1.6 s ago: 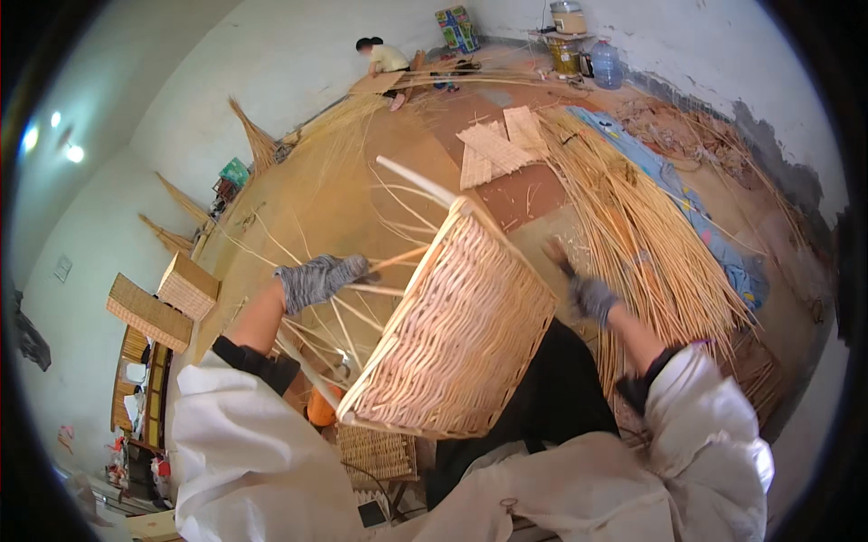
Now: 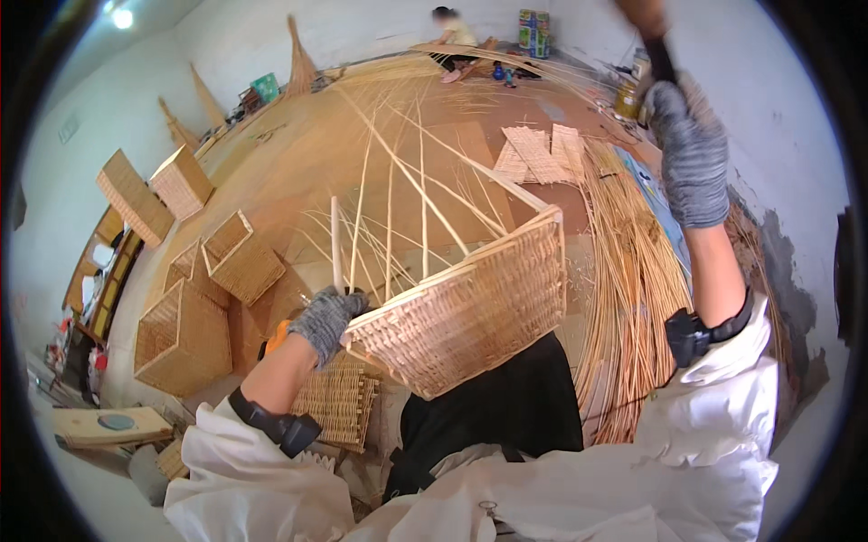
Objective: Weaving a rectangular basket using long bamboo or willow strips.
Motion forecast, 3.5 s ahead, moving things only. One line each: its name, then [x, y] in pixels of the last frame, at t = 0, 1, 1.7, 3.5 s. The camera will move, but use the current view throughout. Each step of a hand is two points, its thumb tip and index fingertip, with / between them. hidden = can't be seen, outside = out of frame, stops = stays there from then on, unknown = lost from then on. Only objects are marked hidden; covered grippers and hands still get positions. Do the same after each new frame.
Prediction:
unfinished wicker basket with upright stakes: [461, 309] [428, 290] [440, 279] [499, 352]
wooden-handled metal tool: [652, 38] [688, 269] [587, 372] hidden
left hand: [364, 295]/[360, 300] [364, 302]/[360, 274] [321, 272]/[288, 257] [418, 366]/[407, 353]
right hand: [610, 132]/[606, 126] [639, 278]/[642, 279] [597, 356]/[604, 355] [616, 346]/[605, 333]

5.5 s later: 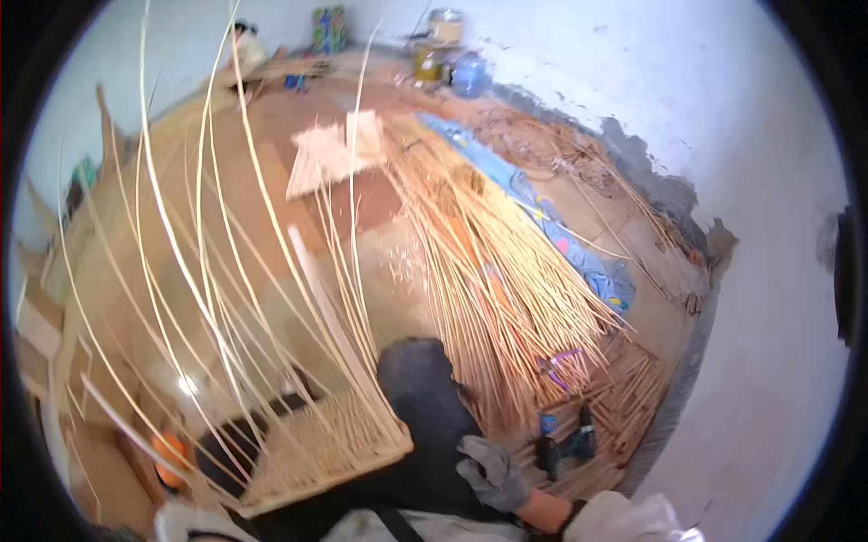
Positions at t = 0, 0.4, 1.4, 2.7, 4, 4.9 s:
purple-handled pruning shears: [559, 366] [559, 366] [606, 353] [595, 385] stops
black and teal cordless drill: [582, 436] [582, 436] [571, 413] [554, 412] [587, 359] [587, 359]
left hand: [291, 519]/[277, 491] [436, 510]/[428, 503] [431, 346]/[422, 342] [438, 347]/[432, 346] [417, 405]/[411, 399] [390, 508]/[387, 487]
right hand: [465, 435]/[467, 412] [530, 383]/[532, 380] [595, 398]/[593, 400] [568, 405]/[567, 400] [496, 413]/[493, 413] [533, 392]/[540, 393]

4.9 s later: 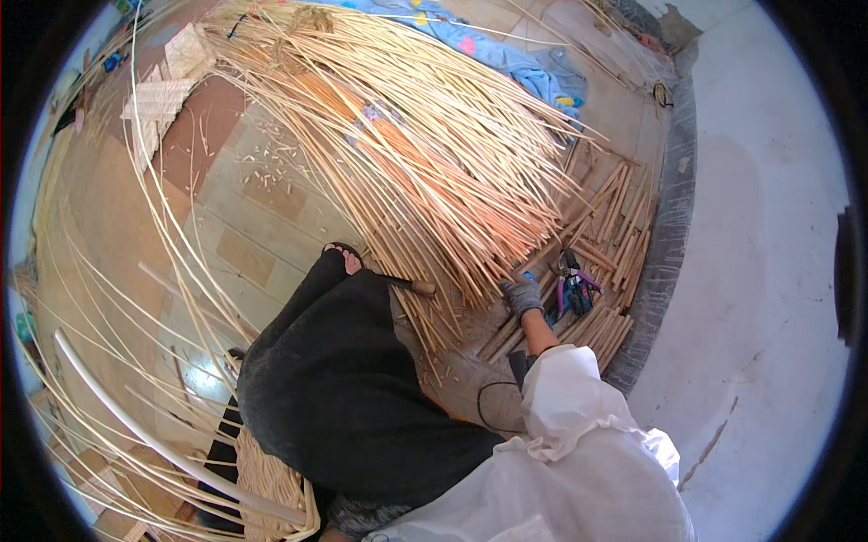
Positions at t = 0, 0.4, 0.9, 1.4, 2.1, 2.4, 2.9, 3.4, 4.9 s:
long brown willow strip: hidden hidden hidden hidden [489, 273] [485, 295] [475, 354] [455, 446] [339, 448]
left hand: [386, 496]/[375, 469] [391, 500]/[379, 471] [388, 497]/[378, 469] [406, 493]/[388, 455] [394, 485]/[390, 488] [393, 476]/[392, 485] [420, 469]/[419, 467] [454, 472]/[453, 463] outside
right hand: [497, 280]/[506, 277] [496, 274]/[496, 285] [505, 273]/[507, 270] [521, 257]/[523, 255] [491, 279]/[485, 289] [468, 285]/[473, 287] [514, 262]/[512, 250] [473, 432]/[464, 442] [474, 454]/[447, 401]

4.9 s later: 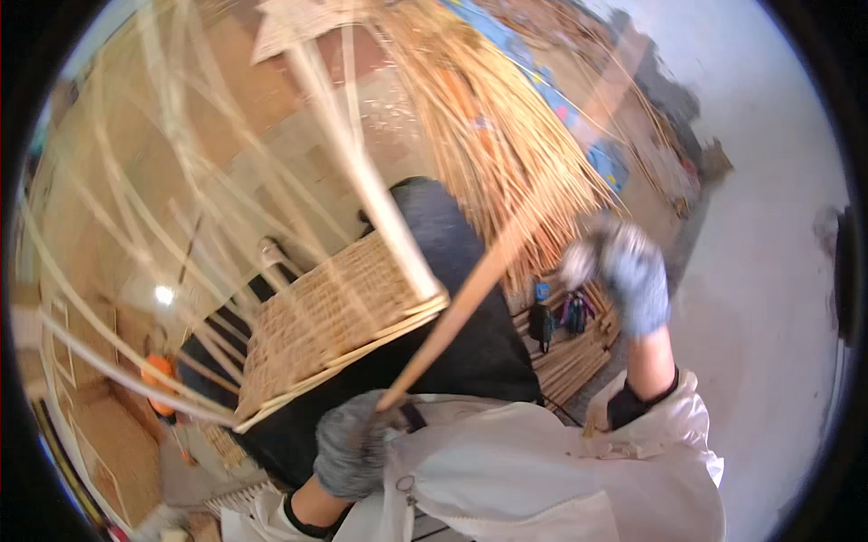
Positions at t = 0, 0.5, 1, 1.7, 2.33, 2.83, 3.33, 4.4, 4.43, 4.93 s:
unfinished wicker basket with upright stakes: [339, 322] [339, 322] [339, 322] [339, 322] [332, 318] [322, 326] [310, 332] [333, 321] stops
wooden-handled metal tool: [477, 249] [477, 249] [501, 262] [560, 294] [414, 308] [713, 304] [550, 184] hidden hidden hidden
long brown willow strip: [499, 257] [252, 158] [155, 452] [254, 217] [247, 208] [221, 203] [383, 303] [399, 278] [429, 278] [679, 191]
left hand: [406, 418]/[407, 404] [375, 385]/[372, 407] [316, 453]/[322, 443] [311, 395]/[325, 392] [310, 392]/[335, 392] [313, 387]/[335, 387] [373, 432]/[362, 406] [303, 396]/[296, 375] [305, 397]/[298, 376] [295, 424]/[274, 422]
right hand: [592, 266]/[579, 242] [528, 319]/[528, 316] [477, 264]/[474, 259] [557, 309]/[564, 284] [460, 366]/[447, 359] [470, 350]/[465, 332] [561, 212]/[565, 181] outside outside [709, 295]/[696, 284]

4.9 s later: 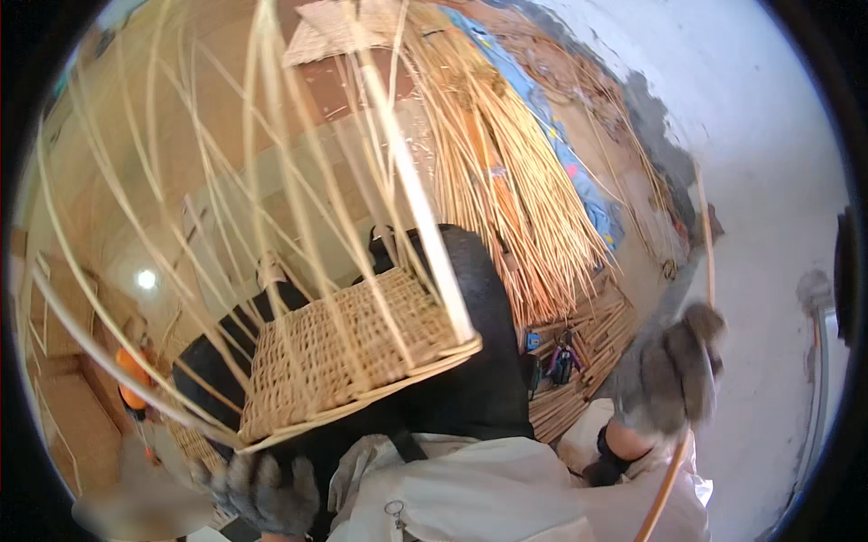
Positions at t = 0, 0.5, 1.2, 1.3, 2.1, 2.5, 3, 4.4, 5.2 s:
unfinished wicker basket with upright stakes: [350, 355] [350, 355] [350, 355] [350, 355] [350, 355] [350, 355] [350, 355] [341, 334] [335, 330]
long brown willow strip: [709, 278] [586, 250] hidden hidden hidden hidden hidden hidden hidden
long tan willow strip: hidden hidden [498, 341] [499, 338] [609, 379] [567, 525] outside [454, 509] [413, 537]
left hand: [305, 450]/[286, 447] [455, 448]/[454, 441] [441, 440]/[440, 413] [435, 441]/[434, 415] [527, 450]/[552, 422] [382, 485]/[386, 465] [325, 439]/[371, 435] [321, 411]/[340, 411] [326, 437]/[340, 432]
right hand: [722, 357]/[712, 348] [587, 278]/[587, 267] [496, 351]/[499, 352] [498, 350]/[499, 351] [636, 287]/[606, 296] [476, 515]/[440, 489] [388, 514]/[344, 497] [370, 472]/[361, 450] [412, 529]/[403, 531]

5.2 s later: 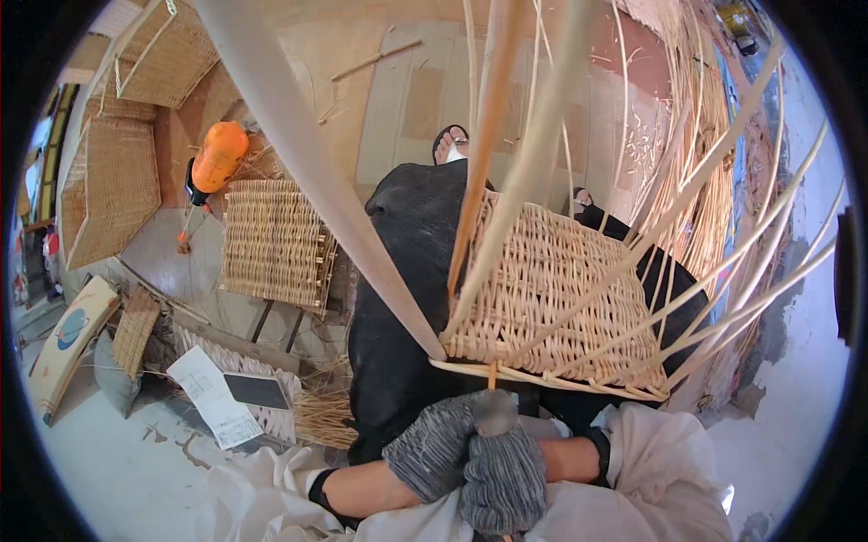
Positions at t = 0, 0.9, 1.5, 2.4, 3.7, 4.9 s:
unfinished wicker basket with upright stakes: [553, 298] [553, 332] [545, 313] [546, 336] [534, 315] [550, 317]
long tan willow strip: [502, 522] outside [483, 418] [505, 401] [737, 373] [749, 387]
left hand: [490, 403]/[506, 405] [492, 427]/[512, 430] [484, 423]/[504, 422] [461, 367]/[480, 356] [563, 288]/[578, 251] [551, 371]/[538, 327]
right hand: [478, 502]/[460, 496] [499, 506]/[488, 497] [495, 500]/[489, 496] [620, 422]/[581, 429] [591, 349]/[572, 326] [651, 372]/[637, 353]

